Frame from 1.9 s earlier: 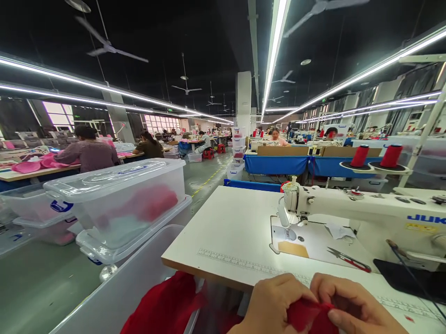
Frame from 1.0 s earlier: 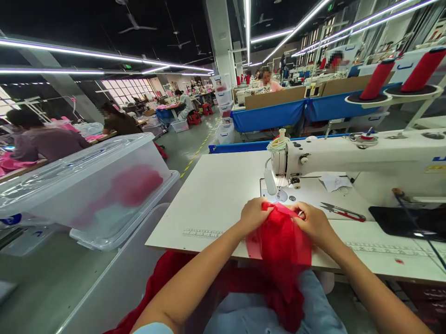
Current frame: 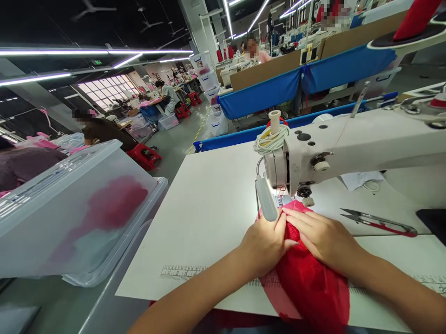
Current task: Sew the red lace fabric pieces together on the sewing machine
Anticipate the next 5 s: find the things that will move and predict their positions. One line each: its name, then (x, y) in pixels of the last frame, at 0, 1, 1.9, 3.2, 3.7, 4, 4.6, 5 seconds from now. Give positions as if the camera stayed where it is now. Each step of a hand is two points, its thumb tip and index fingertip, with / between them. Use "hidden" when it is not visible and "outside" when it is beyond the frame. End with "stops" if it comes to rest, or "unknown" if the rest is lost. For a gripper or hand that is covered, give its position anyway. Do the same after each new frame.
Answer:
red lace fabric piece: (307, 271) (306, 267) (308, 267) (306, 264) (308, 262) (308, 262) (307, 262) (302, 260)
left hand: (297, 239)/(287, 220) (291, 240)/(283, 214) (287, 238)/(284, 212) (284, 238)/(283, 213) (284, 238)/(282, 218) (285, 236)/(281, 218) (284, 236)/(280, 220) (284, 236)/(277, 226)
right hand: (304, 225)/(284, 216) (308, 221)/(290, 215) (307, 217)/(287, 208) (308, 219)/(288, 213) (307, 218)/(288, 210) (308, 218)/(288, 209) (306, 216)/(288, 208) (303, 216)/(289, 212)

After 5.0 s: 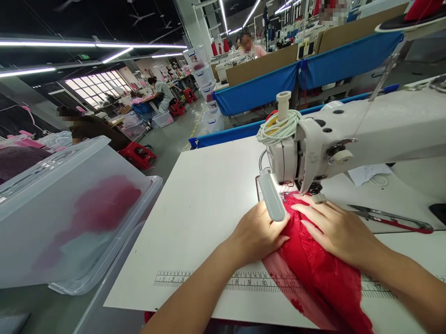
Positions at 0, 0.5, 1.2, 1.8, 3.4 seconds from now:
left hand: (290, 236)/(281, 226) (299, 243)/(290, 217) (303, 263)/(292, 219) (303, 261)/(292, 216) (299, 252)/(290, 223)
right hand: (310, 215)/(294, 210) (315, 218)/(297, 219) (318, 220)/(298, 220) (322, 218)/(298, 216) (337, 232)/(323, 236)

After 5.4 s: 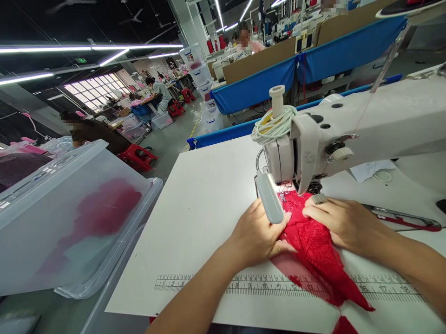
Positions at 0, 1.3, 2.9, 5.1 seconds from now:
red lace fabric piece: (310, 248) (311, 245) (306, 240) (304, 237)
left hand: (301, 255)/(290, 217) (308, 261)/(291, 216) (306, 250)/(284, 225) (302, 251)/(290, 213)

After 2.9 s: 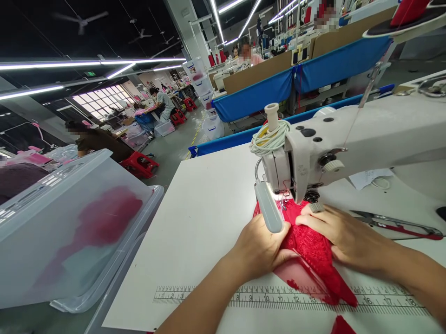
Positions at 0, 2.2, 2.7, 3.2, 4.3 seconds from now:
red lace fabric piece: (307, 249) (305, 245) (304, 245) (303, 242) (308, 213)
left hand: (307, 259)/(285, 233) (302, 260)/(290, 220) (300, 258)/(290, 218) (298, 256)/(289, 219) (290, 219)/(280, 224)

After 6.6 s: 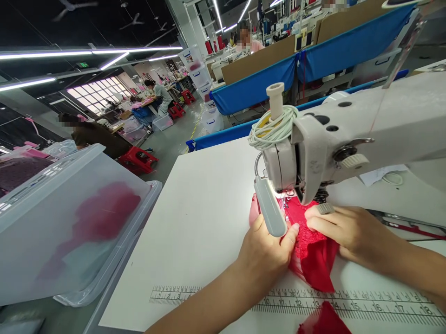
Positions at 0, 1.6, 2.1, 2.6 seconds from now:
left hand: (282, 232)/(293, 227) (287, 220)/(289, 221) (285, 230)/(292, 226) (279, 234)/(292, 223)

